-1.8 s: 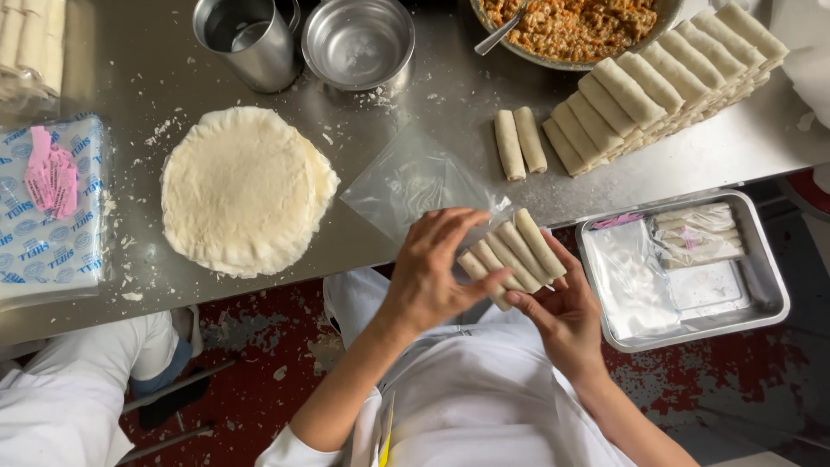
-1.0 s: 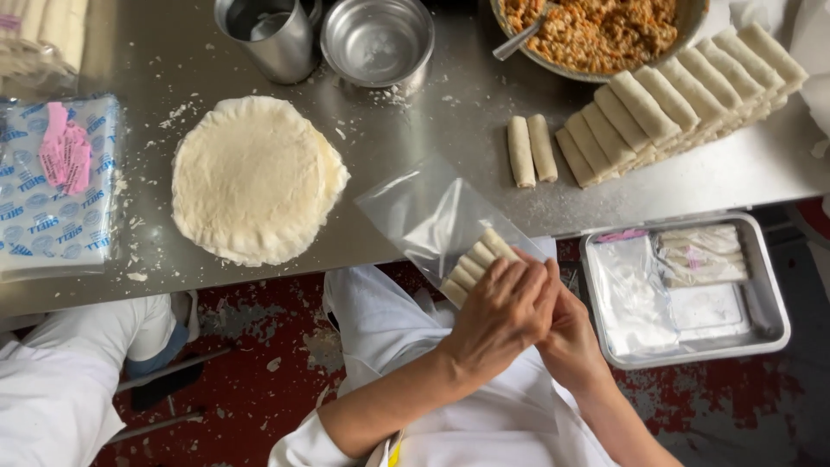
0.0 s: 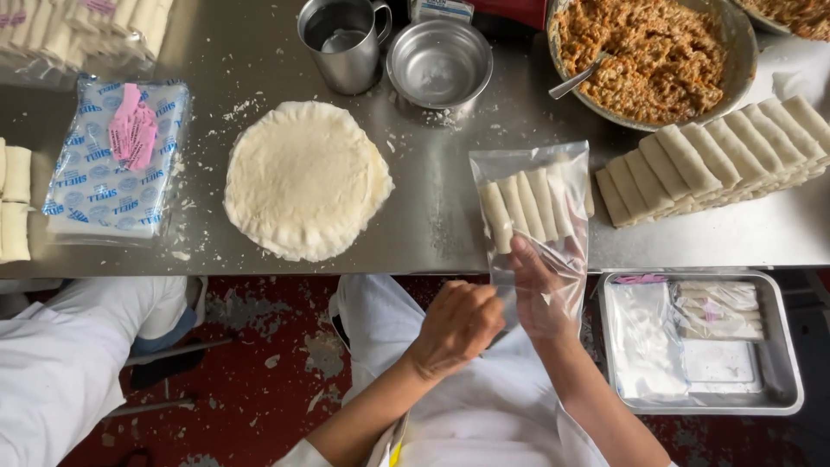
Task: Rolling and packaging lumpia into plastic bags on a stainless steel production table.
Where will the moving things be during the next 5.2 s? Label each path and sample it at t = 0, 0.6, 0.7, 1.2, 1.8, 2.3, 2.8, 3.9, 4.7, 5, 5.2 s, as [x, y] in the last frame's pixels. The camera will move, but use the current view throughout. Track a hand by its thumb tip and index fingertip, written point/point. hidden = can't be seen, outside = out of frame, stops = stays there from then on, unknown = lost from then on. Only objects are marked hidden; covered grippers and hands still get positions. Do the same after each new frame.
clear plastic bag: [532, 227] [511, 246] [514, 239] [523, 228] [533, 235] [516, 232] [516, 232] [516, 232] [527, 235] [528, 233] [537, 221]
bunch of five lumpia rolls: [525, 208] [480, 226] [480, 220] [482, 217] [493, 221] stops
single lumpia roll: [711, 152] [711, 152] [711, 152] [711, 152] [711, 152] [711, 152] [719, 151] [653, 251] [639, 321] [608, 286] [588, 262]
left hand: [497, 305]/[506, 312] [434, 234]/[443, 192] [429, 228]/[448, 190] [494, 245]/[497, 188] [544, 266]/[562, 209] [545, 270]/[565, 236] [601, 258]/[628, 233] [684, 259]/[709, 218] [585, 295]/[617, 294] [619, 277]/[619, 282] [534, 243]/[569, 235]
right hand: [512, 244]/[559, 197] [505, 263]/[503, 187] [503, 260]/[500, 185] [504, 245]/[519, 180] outside [762, 107]/[737, 100] [720, 142]/[716, 125] [702, 243]/[679, 229] [657, 332]/[656, 310] [610, 297]/[603, 272] [616, 286]/[604, 259]

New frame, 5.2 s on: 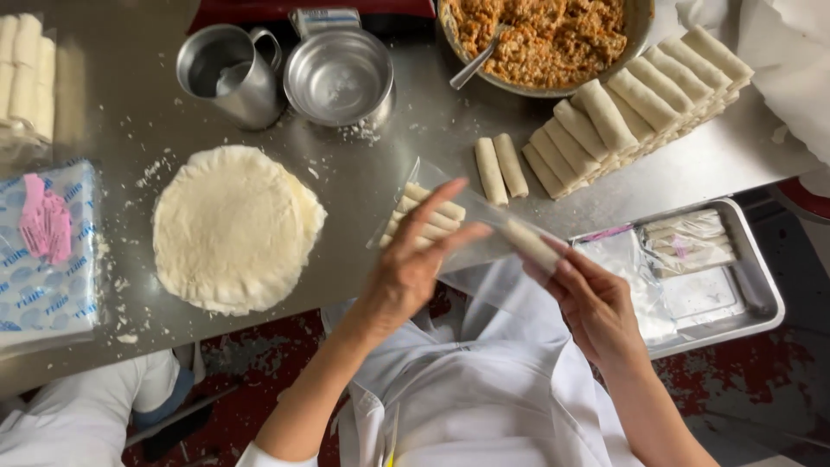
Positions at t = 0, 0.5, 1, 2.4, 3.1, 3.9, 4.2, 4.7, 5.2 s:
clear plastic bag: [454, 227] [455, 247] [437, 241] [434, 228] [446, 233] [439, 243] stops
bunch of five lumpia rolls: [423, 221] [416, 247] [405, 242] [412, 235] [411, 233] [401, 237] stops
single lumpia roll: [530, 245] [460, 239] [435, 202] [417, 191] stops
pair of lumpia rolls: [501, 169] [501, 169] [501, 169] [501, 169] [501, 169] [511, 151] [513, 202] [504, 197] [556, 150]
single lumpia roll: [604, 117] [604, 117] [604, 117] [604, 117] [604, 117] [604, 117] [604, 117] [604, 117] [595, 136]
left hand: [458, 249]/[487, 235] [426, 288]/[424, 219] [521, 205]/[524, 206] [419, 228]/[373, 174] [441, 263]/[438, 210] [508, 168]/[486, 124] [518, 215]/[512, 168] [521, 184]/[521, 170] [573, 132]/[564, 127]
right hand: [555, 267]/[540, 242] [482, 261]/[466, 232] [474, 231]/[479, 235] [478, 228]/[461, 194] [473, 263]/[460, 214] [520, 172]/[553, 125] [520, 221]/[534, 190] [635, 137]/[624, 119] [610, 134]/[624, 87]

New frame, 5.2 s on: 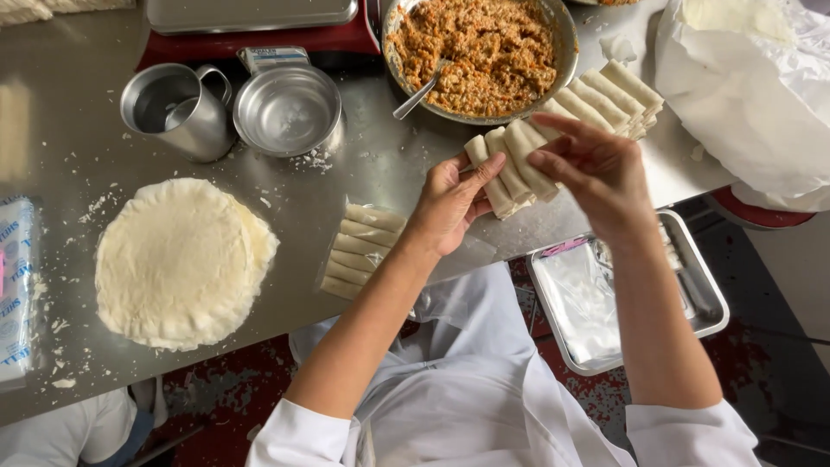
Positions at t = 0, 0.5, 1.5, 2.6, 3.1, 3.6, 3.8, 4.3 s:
bunch of five lumpia rolls: [358, 259] [358, 259] [358, 259] [358, 259] [358, 259] [337, 273] [310, 267] [310, 267]
single lumpia roll: [375, 217] [375, 217] [375, 217] [375, 217] [375, 217] [340, 230] [325, 230] [325, 230]
pair of lumpia rolls: [495, 171] [461, 222] [434, 260] [333, 250] [396, 261] [508, 249] [514, 257] [456, 284]
single lumpia roll: [530, 157] [492, 210] [461, 238] [370, 217] [418, 238] [531, 225] [538, 238] [463, 263]
left hand: [503, 155]/[500, 150] [477, 225]/[471, 201] [438, 258]/[445, 236] [342, 247]/[326, 190] [350, 238]/[361, 190] [359, 241]/[343, 216] [406, 259]/[431, 227] [455, 229]/[457, 230]
right hand: [532, 156]/[541, 114] [491, 217]/[500, 184] [476, 254]/[461, 248] [395, 263]/[397, 171] [439, 273]/[440, 232] [541, 255]/[540, 224] [546, 265]/[550, 240] [485, 278]/[475, 250]

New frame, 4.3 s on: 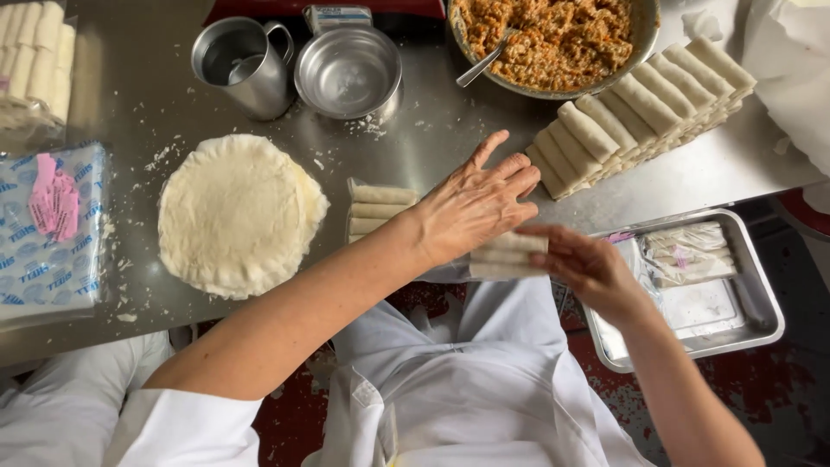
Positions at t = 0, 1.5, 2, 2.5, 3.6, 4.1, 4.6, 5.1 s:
clear plastic bag: [434, 233] [420, 244] [444, 217] [449, 224] stops
bunch of five lumpia rolls: [371, 224] [365, 247] [395, 225] [407, 219] [422, 226] stops
single lumpia roll: [383, 195] [385, 199] [394, 193] stops
pair of lumpia rolls: [506, 262] [419, 277] [464, 231] [480, 223] [493, 220] stops
single lumpia roll: [514, 243] [415, 256] [460, 209] [483, 200] [504, 191] stops
pair of lumpia rolls: hidden hidden hidden hidden [611, 140] [566, 197] [537, 238] [520, 249]
left hand: [509, 207]/[512, 207] [427, 288]/[415, 236] [469, 263]/[445, 214] [490, 261]/[481, 201] [612, 141]/[601, 111] [577, 215]/[568, 180] [555, 249]/[559, 224] [520, 241]/[522, 213]
right hand: [536, 259]/[527, 230] [450, 252]/[420, 233] [502, 227]/[500, 216] [505, 215]/[496, 212] [622, 146]/[635, 126] [584, 203]/[585, 179] [565, 270]/[558, 227] [647, 98]/[657, 91]

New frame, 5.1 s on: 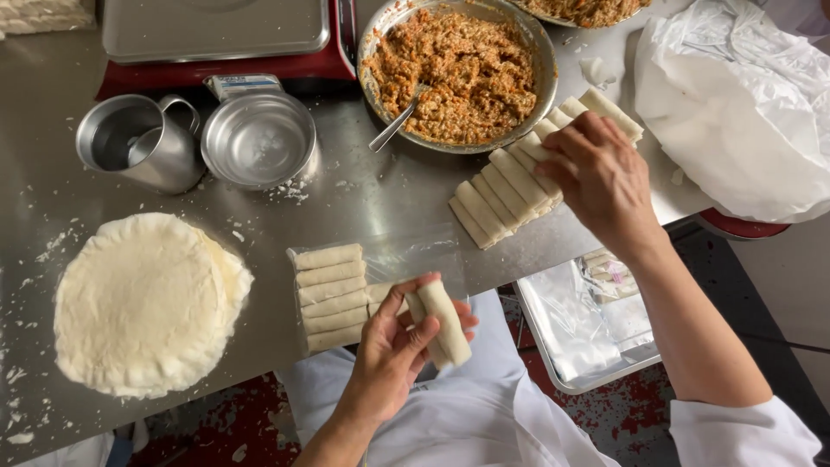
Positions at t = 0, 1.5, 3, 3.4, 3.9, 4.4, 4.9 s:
clear plastic bag: [372, 292] [372, 292] [372, 292] [391, 292] [386, 287] stops
pair of lumpia rolls: [437, 322] [421, 285] [504, 307] [482, 267] [454, 267] [432, 268] [408, 265]
single lumpia roll: [555, 140] [449, 272] [509, 286] [478, 249] [461, 248] [446, 248] [417, 244]
left hand: [433, 318]/[439, 280] [433, 285]/[411, 236] [414, 294]/[430, 261] [435, 237]/[446, 251] [438, 226]/[445, 233] [455, 211]/[465, 218] [448, 212]/[447, 221]
right hand: [547, 154]/[556, 146] [447, 286]/[452, 248] [528, 314]/[525, 281] [503, 258]/[486, 234] [462, 273]/[461, 243] [457, 269]/[455, 244] [429, 257]/[425, 243]

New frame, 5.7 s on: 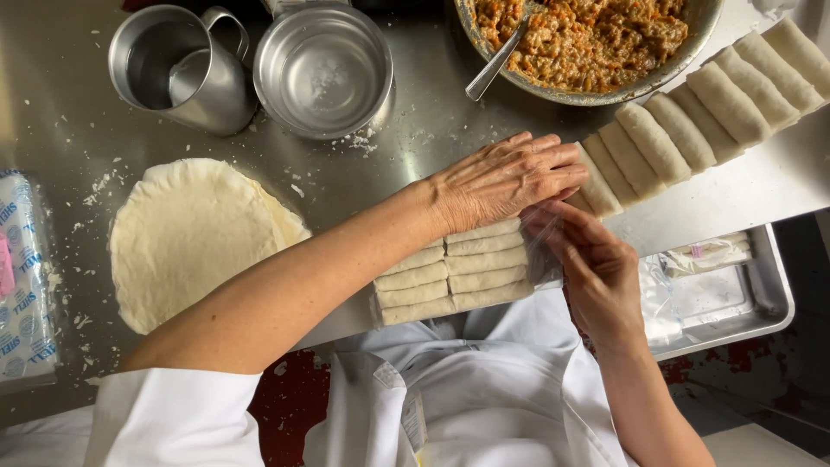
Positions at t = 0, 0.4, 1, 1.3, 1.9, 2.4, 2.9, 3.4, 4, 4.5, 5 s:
clear plastic bag: [464, 263] [468, 258] [462, 267] [453, 270] [458, 271] [452, 264] [576, 244] outside outside outside outside
bunch of five lumpia rolls: [411, 282] [409, 265] [406, 270] [411, 273] [412, 275] [412, 293] [525, 281] outside outside outside outside
single lumpia roll: hidden [389, 223] [400, 224] [400, 225] [401, 221] [403, 225] [599, 262] outside outside outside hidden
pair of lumpia rolls: [489, 288] [489, 288] [489, 288] [489, 288] [495, 295] [491, 270] [476, 190] outside outside outside hidden
single lumpia roll: [486, 262] [486, 262] [486, 262] [486, 262] [491, 271] [508, 253] [561, 194] outside outside outside hidden
pair of lumpia rolls: [484, 239] [484, 239] [484, 239] [484, 239] [486, 244] [522, 227] [624, 181] outside outside outside hidden
single lumpia roll: [490, 216] [480, 211] [480, 211] [480, 211] [481, 215] [539, 208] [706, 189] outside outside outside hidden
left hand: [560, 183]/[553, 195] [461, 259]/[462, 205] [472, 295]/[437, 227] [467, 299]/[431, 238] [491, 282]/[477, 220] [532, 214]/[552, 188] [447, 330]/[380, 260] [488, 287]/[439, 223] [495, 281]/[451, 210] [498, 278]/[455, 208] [488, 301]/[438, 221]
right hand: [546, 240]/[546, 205] [576, 261]/[560, 215] [542, 257]/[529, 253] [527, 249]/[525, 262] [571, 302]/[554, 244] [567, 319]/[584, 255] [547, 66]/[482, 38] outside outside outside outside

